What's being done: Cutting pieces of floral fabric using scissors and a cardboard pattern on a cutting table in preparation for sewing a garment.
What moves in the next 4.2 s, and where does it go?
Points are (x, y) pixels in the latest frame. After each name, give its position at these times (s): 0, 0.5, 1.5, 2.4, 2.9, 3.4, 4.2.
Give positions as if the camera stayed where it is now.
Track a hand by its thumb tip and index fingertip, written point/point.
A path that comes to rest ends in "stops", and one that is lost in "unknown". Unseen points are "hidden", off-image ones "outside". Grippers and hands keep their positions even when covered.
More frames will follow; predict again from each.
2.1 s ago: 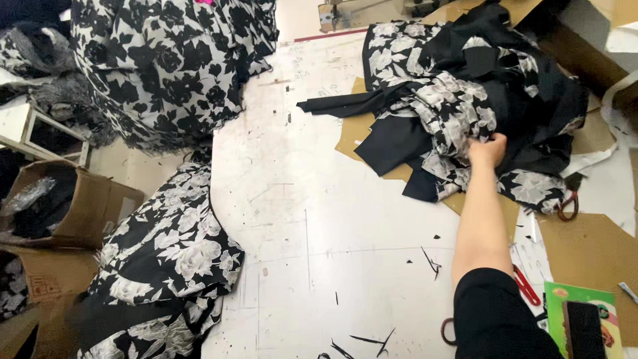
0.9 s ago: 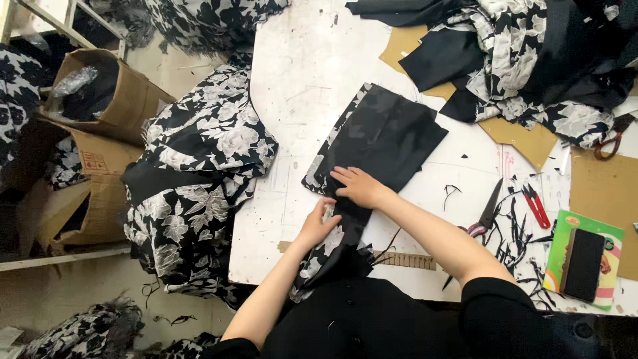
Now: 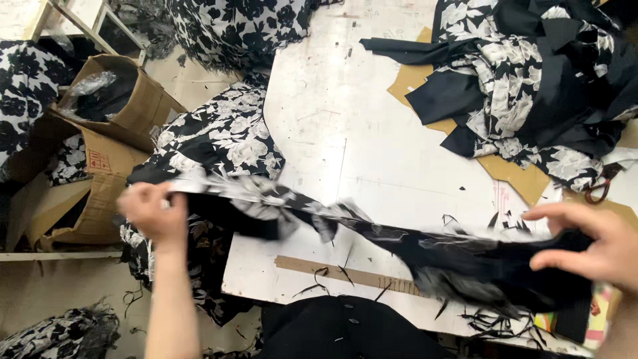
floral fabric piece with black lining: (364, 227) (365, 212) (354, 151) (359, 172) (361, 177) (363, 178) (380, 180)
left hand: (179, 184)/(178, 187) (183, 155)/(170, 162) (333, 211)/(333, 200) (332, 219)/(328, 218) (338, 230)/(332, 232) (318, 223)/(318, 225) (366, 215)/(360, 207)
right hand: (533, 258)/(534, 218) (609, 161)/(601, 147) (383, 257)/(390, 234) (389, 257)/(395, 238) (385, 271)/(383, 267) (379, 264)/(379, 261) (396, 289)/(400, 285)

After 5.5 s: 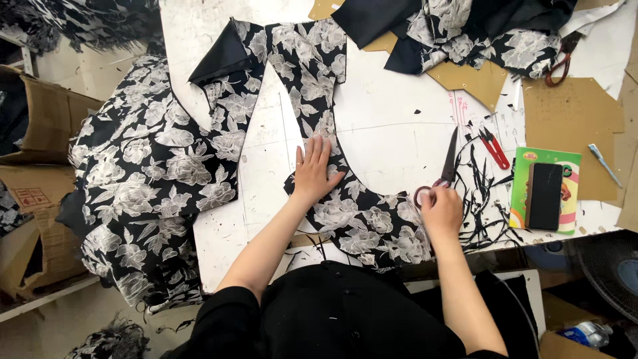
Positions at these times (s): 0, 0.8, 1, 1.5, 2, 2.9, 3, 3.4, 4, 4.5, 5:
large scissors with maroon handles: (445, 177) (396, 215) (380, 202) (368, 203) (357, 194) (349, 187) (347, 186) (343, 185) (340, 173) (339, 165) (335, 146)
left hand: (346, 174)/(329, 141) (351, 186)/(329, 143) (350, 186)/(328, 143) (350, 186)/(327, 143) (350, 190)/(324, 143) (339, 170)/(323, 143) (339, 170)/(323, 143) unknown
right hand: (414, 199)/(425, 196) (398, 232)/(408, 234) (376, 225)/(390, 223) (357, 220)/(377, 228) (348, 208)/(364, 218) (334, 186)/(352, 205) (330, 184)/(350, 205) (332, 188)/(343, 204) (330, 170)/(338, 189) (326, 158)/(333, 177) (325, 141)/(328, 165)

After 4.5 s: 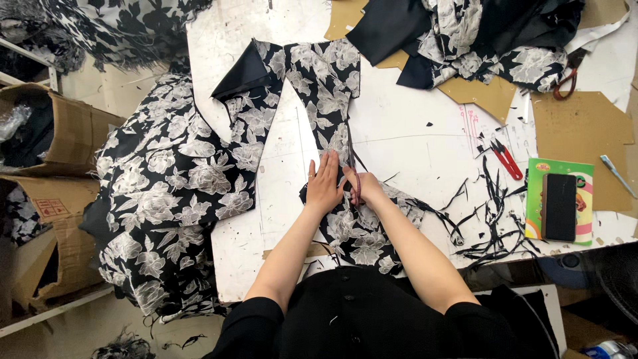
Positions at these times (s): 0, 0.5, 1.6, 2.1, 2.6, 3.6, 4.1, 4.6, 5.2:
floral fabric piece with black lining: (331, 135) (330, 133) (279, 171) (352, 210) (357, 266) (298, 165) (318, 177) stops
large scissors with maroon handles: (354, 172) (350, 154) (431, 168) stops
left hand: (347, 179)/(337, 153) (336, 186)/(337, 153) (239, 163)/(247, 179) (340, 217)/(345, 205) (353, 257)/(352, 257) (291, 188)/(286, 164) (331, 219)/(306, 182) (321, 170)/(309, 146) (343, 188)/(318, 158)
right hand: (340, 166)/(347, 185) (340, 150)/(342, 174) (330, 204)/(327, 191) (327, 207)/(319, 183) (390, 262)/(378, 248) (306, 221)/(320, 203) (383, 212)/(393, 204) (367, 210)/(368, 196) (393, 191)/(398, 187)

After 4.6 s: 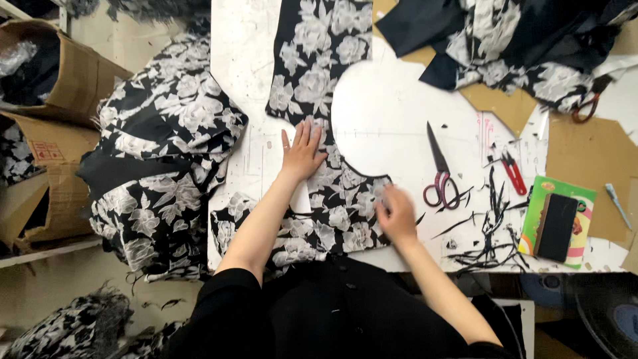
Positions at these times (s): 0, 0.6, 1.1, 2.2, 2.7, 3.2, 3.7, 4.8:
large scissors with maroon handles: (441, 172) (441, 172) (439, 173) (404, 180) (400, 194) (383, 191) (371, 188) (356, 180)
left hand: (330, 156)/(322, 130) (349, 178)/(329, 143) (357, 204)/(357, 185) (364, 209)/(358, 183) (364, 209)/(355, 182) (364, 210)/(352, 181) (364, 211)/(349, 179) (355, 206)/(345, 177)
right hand: (370, 203)/(373, 189) (398, 188)/(404, 186) (441, 203)/(448, 195) (426, 202)/(427, 198) (406, 221)/(420, 217) (385, 216)/(402, 215) (362, 212)/(385, 216) (346, 185)/(357, 202)

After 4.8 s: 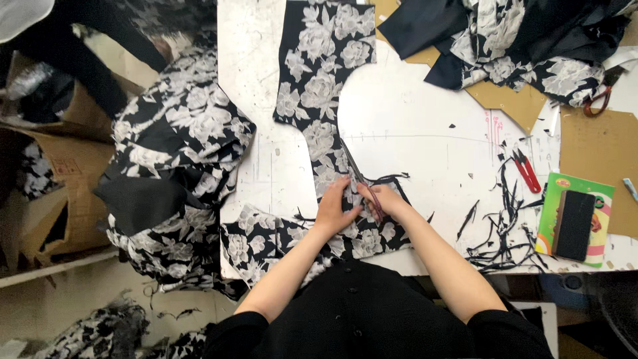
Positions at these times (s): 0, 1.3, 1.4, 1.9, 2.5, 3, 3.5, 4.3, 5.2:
floral fabric piece with black lining: (328, 165) (329, 169) (331, 169) (331, 167) (328, 164) (327, 150) (323, 159) (312, 159) (346, 237)
large scissors with maroon handles: (361, 182) (346, 176) (347, 176) (343, 168) (341, 170) (337, 160) (414, 151) (429, 141) (429, 141)
left hand: (361, 207)/(350, 178) (333, 157)/(331, 155) (333, 157)/(332, 155) (331, 156)/(329, 154) (328, 155)/(328, 154) (328, 156)/(328, 152) (280, 166)/(280, 159) (216, 169)/(198, 141) (274, 148)/(275, 143)
right hand: (352, 186)/(364, 203) (333, 181)/(347, 199) (333, 182)/(347, 200) (331, 169)/(342, 191) (330, 169)/(332, 191) (324, 156)/(327, 178) (402, 176)/(415, 176) (322, 157)/(324, 153) (519, 230)/(466, 214)

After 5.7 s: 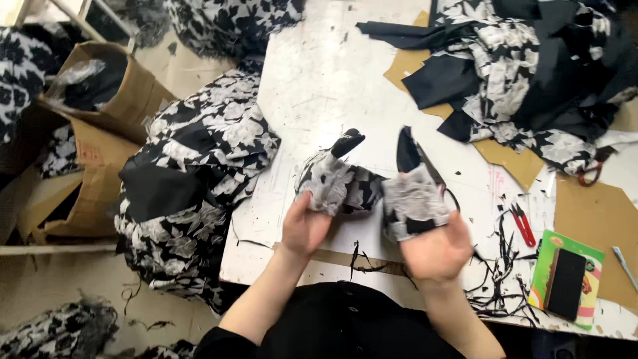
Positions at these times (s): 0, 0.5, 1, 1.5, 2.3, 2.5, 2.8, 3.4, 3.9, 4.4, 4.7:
floral fabric piece with black lining: (364, 194) (363, 217) (366, 220) (324, 190) (182, 164) (188, 162) stops
floral fabric piece with black lining: (503, 72) (503, 72) (503, 72) (503, 72) (503, 72) (503, 72) (503, 72) (527, 44) (517, 32) (458, 64) (393, 151)
left hand: (311, 187)/(327, 164) (326, 242)/(344, 204) (343, 228)/(344, 207) (255, 159)/(257, 160) (206, 210)/(170, 205) (241, 174)/(236, 161) (236, 165)/(232, 163) (295, 211)/(276, 190) (297, 206)/(281, 185) (307, 196)/(290, 177) (334, 221)/(331, 202)
right hand: (455, 211)/(424, 184) (401, 217)/(380, 203) (384, 216)/(382, 210) (341, 186)/(347, 174) (405, 193)/(413, 182) (419, 211)/(428, 198) (438, 216)/(458, 210) (500, 97)/(502, 95) (493, 88)/(495, 67) (381, 158)/(387, 155) (364, 204)/(364, 203)

